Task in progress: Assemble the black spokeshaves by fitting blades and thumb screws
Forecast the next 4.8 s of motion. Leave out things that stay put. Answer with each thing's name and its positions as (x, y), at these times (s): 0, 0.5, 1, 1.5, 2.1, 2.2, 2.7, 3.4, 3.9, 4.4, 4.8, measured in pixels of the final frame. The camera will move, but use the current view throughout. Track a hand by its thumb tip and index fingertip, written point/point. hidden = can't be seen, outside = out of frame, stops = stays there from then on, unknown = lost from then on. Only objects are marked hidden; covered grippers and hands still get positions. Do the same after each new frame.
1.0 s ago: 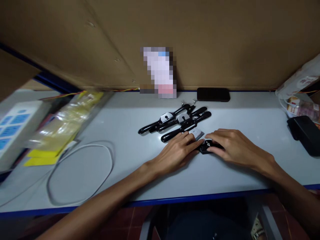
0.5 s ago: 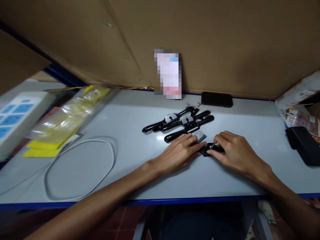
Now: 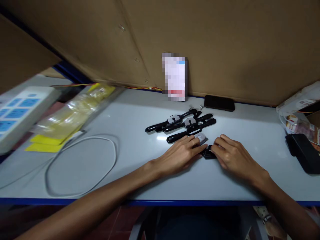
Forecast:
right hand: (216, 148)/(214, 154) (211, 147)/(208, 151) (212, 146)/(209, 146) (219, 155)/(213, 158) (219, 152)/(216, 155) (218, 154)/(214, 157) (224, 148)/(219, 152) (223, 150)/(220, 155) (225, 152)/(220, 154) stops

